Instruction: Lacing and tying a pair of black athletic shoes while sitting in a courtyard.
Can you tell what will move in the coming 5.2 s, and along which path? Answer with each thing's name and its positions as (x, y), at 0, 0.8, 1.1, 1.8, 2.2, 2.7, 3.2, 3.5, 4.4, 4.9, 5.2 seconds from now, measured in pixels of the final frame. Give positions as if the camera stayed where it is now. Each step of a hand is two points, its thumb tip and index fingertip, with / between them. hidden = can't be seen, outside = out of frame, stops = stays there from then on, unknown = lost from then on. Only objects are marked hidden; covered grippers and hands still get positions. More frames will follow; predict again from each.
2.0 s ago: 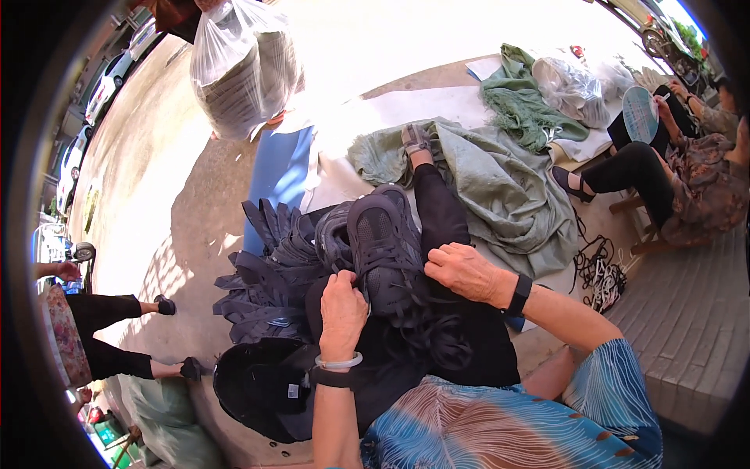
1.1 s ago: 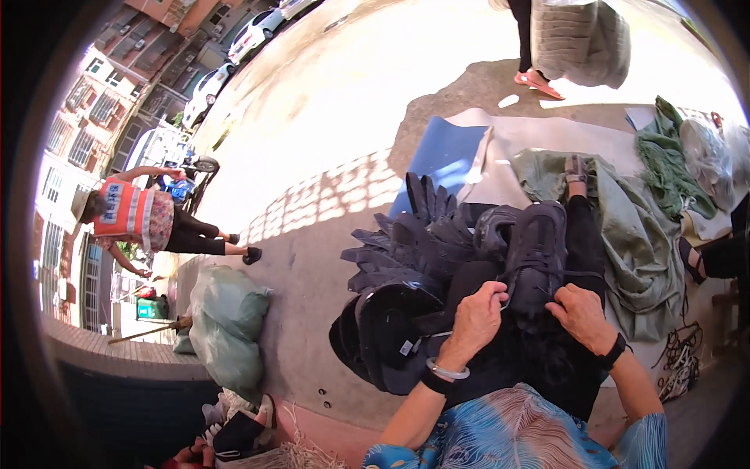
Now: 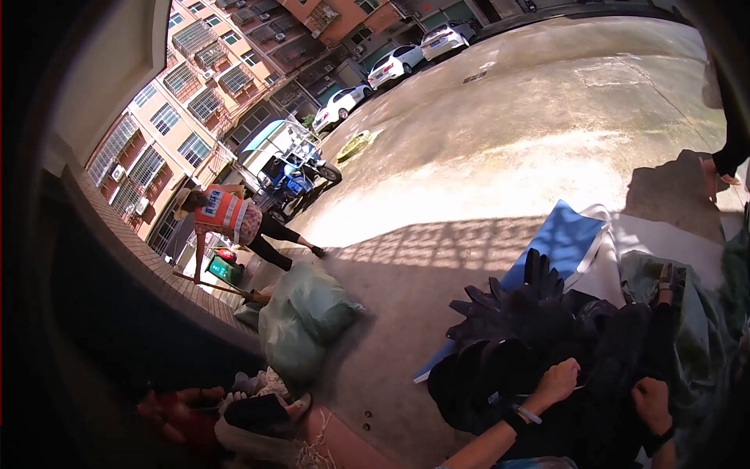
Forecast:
left hand: (575, 367)/(575, 368) (571, 377)/(565, 380) (575, 382)/(569, 386) (577, 375)/(570, 382) (576, 375)/(570, 381) (575, 375)/(568, 379) (575, 376)/(568, 382) (588, 376)/(585, 381) (591, 349)/(589, 354) (594, 348)/(591, 353) (606, 348)/(602, 353)
right hand: (635, 391)/(637, 390) (639, 399)/(640, 395) (641, 398)/(642, 397) (641, 393)/(642, 393) (641, 393)/(642, 392) (641, 393)/(641, 392) (640, 393)/(641, 392) (642, 395)/(642, 395) (602, 368)/(602, 368) (601, 361)/(607, 354) (614, 362)/(618, 356)

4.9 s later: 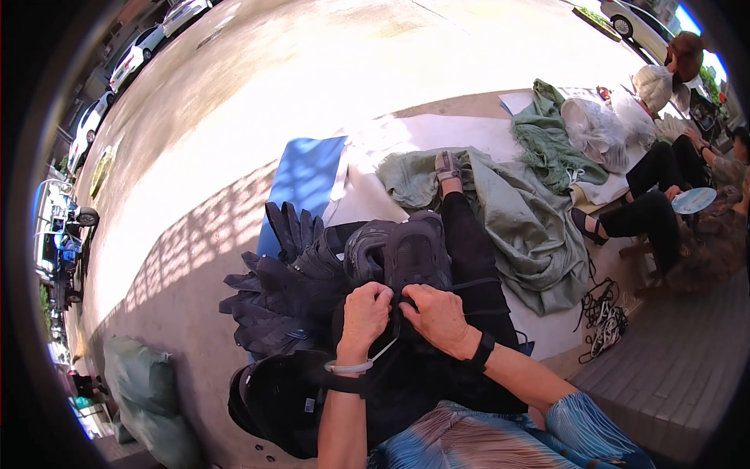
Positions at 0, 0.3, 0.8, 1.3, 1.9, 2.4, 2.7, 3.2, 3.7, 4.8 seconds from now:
black athletic shoe: (412, 267) (427, 266) (419, 262) (422, 261) (422, 276) (423, 285) (417, 280) (416, 279) (415, 273) (416, 268)
black shoelace: (412, 281) (422, 281) hidden hidden hidden (427, 304) (419, 292) (419, 288) (419, 283) (421, 280)
left hand: (388, 291)/(389, 295) (404, 283)/(402, 288) (398, 282)/(397, 286) (401, 284)/(400, 285) (416, 310)/(418, 299) (510, 402)/(503, 410) (453, 355)/(458, 356) (419, 308)/(416, 300) (423, 302)/(418, 289) (432, 296)/(427, 287)
right hand: (405, 305)/(408, 294) (422, 296)/(423, 287) (416, 294)/(418, 289) (416, 291)/(418, 288) (439, 310)/(440, 309) (482, 314)/(474, 311) (469, 316)/(472, 314) (448, 300)/(447, 295) (442, 288)/(442, 286) (437, 315)/(437, 299)

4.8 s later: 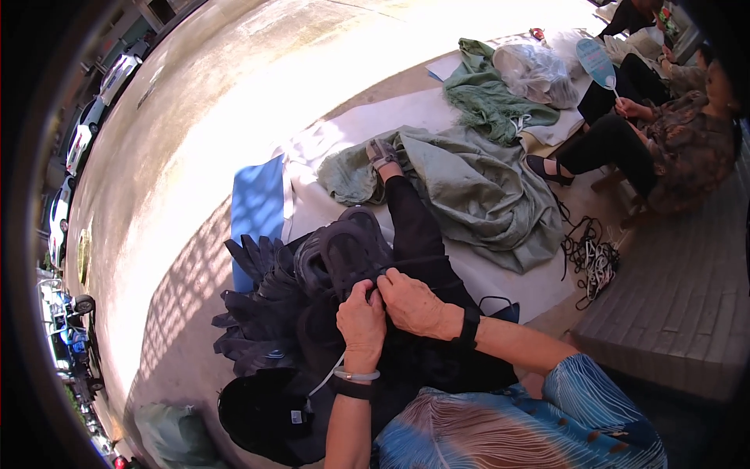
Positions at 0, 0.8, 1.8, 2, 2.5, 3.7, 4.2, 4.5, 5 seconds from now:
black athletic shoe: (354, 265) (353, 295) (359, 283) (357, 282) (358, 279) (356, 274) (358, 277) stops
black shoelace: (362, 274) (362, 319) (359, 294) (359, 292) (360, 289) (364, 285) (360, 284) stops
left hand: (376, 288)/(370, 280) outside (378, 349)/(392, 363) (375, 353)/(389, 367) (373, 366)/(382, 387) (339, 286)/(337, 288) (345, 309)/(335, 300) (351, 317)/(336, 303) (351, 320)/(343, 305)
right hand: (390, 305)/(384, 289) (368, 396)/(367, 380) (405, 308)/(404, 302) (382, 292)/(383, 283) (388, 278)/(396, 276) (374, 322)/(376, 329) (394, 326)/(403, 304) (396, 319)/(407, 309) (393, 311)/(403, 308)

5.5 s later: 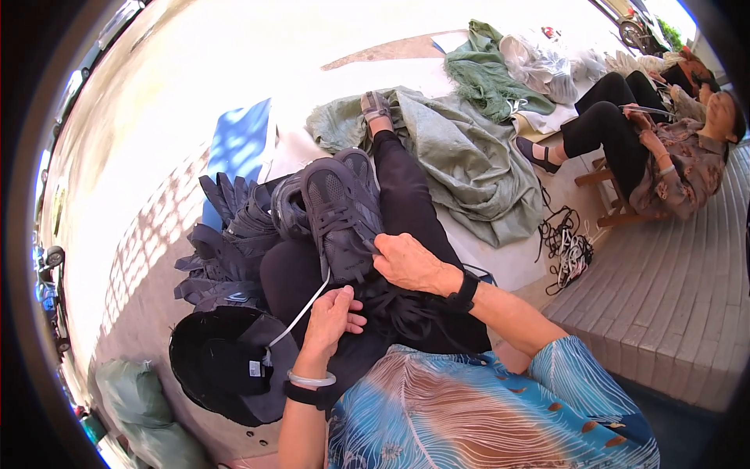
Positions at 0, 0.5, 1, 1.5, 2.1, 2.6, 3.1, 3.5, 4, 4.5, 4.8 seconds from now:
left hand: (347, 285)/(355, 298) (331, 271)/(336, 284) (337, 274)/(358, 272) (326, 253)/(319, 244) (329, 256)/(323, 241) (331, 256)/(324, 238) (326, 262)/(326, 235) (327, 251)/(327, 232) (329, 235)/(326, 229) (324, 242)/(320, 246) (322, 240)/(324, 250)
right hand: (379, 256)/(388, 257) (389, 255)/(396, 255) (380, 271)/(396, 265) (349, 269)/(365, 273) (350, 290)/(363, 270) (358, 275)/(366, 275) (378, 273)/(399, 272) (390, 270)/(404, 276) (373, 290)/(384, 287) (386, 285)/(407, 278) (348, 312)/(362, 308)

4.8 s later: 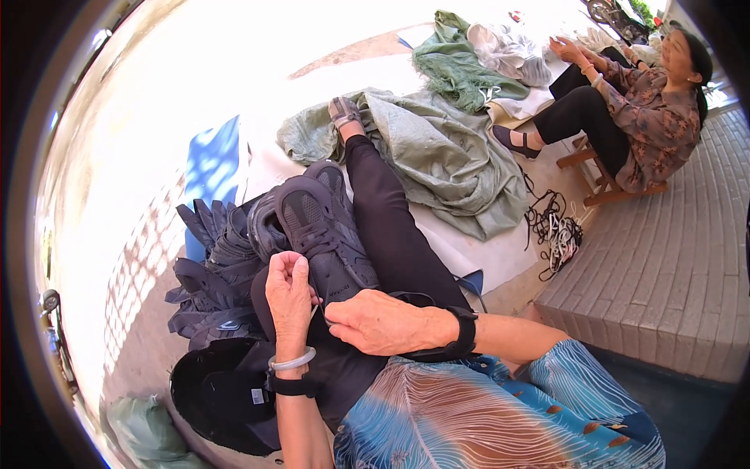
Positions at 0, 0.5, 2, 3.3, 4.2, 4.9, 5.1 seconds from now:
left hand: (304, 259)/(307, 268) (300, 294)/(314, 302) unknown
right hand: (339, 331)/(352, 326) (343, 348)/(343, 342) (427, 205)/(427, 206) (379, 251)/(387, 267) (334, 266)/(337, 252) (353, 268)/(348, 261) (356, 272)/(347, 264)

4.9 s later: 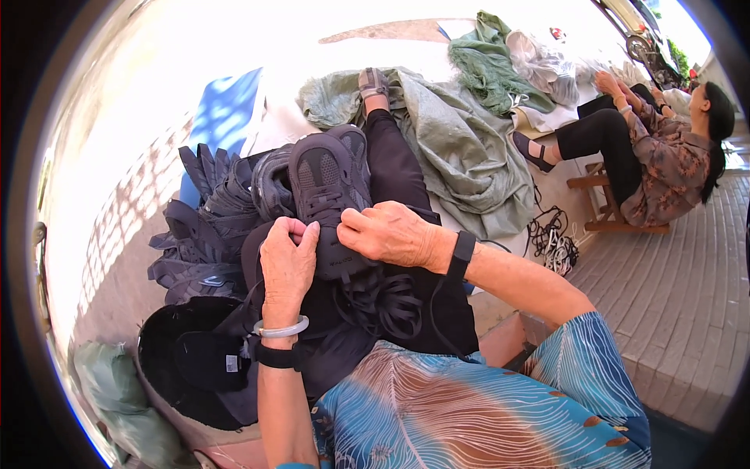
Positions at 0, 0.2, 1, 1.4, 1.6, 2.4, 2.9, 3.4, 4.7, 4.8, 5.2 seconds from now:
left hand: (310, 227)/(302, 233) (312, 225)/(302, 232) (308, 231)/(301, 232) (310, 229)/(303, 231) (310, 229)/(302, 236) (316, 230)/(304, 237) (282, 244)/(286, 232) (288, 268)/(293, 266) (287, 245)/(290, 252) (286, 245)/(287, 251) (285, 245)/(287, 247)
right hand: (359, 242)/(356, 234) (362, 247)/(354, 236) (350, 244)/(353, 238) (343, 251)/(346, 244) (337, 242)/(347, 236) (364, 229)/(374, 228) (423, 242)/(416, 236) (416, 260)/(420, 253) (394, 265)/(396, 250) (387, 260)/(391, 250) (367, 229)/(372, 218)

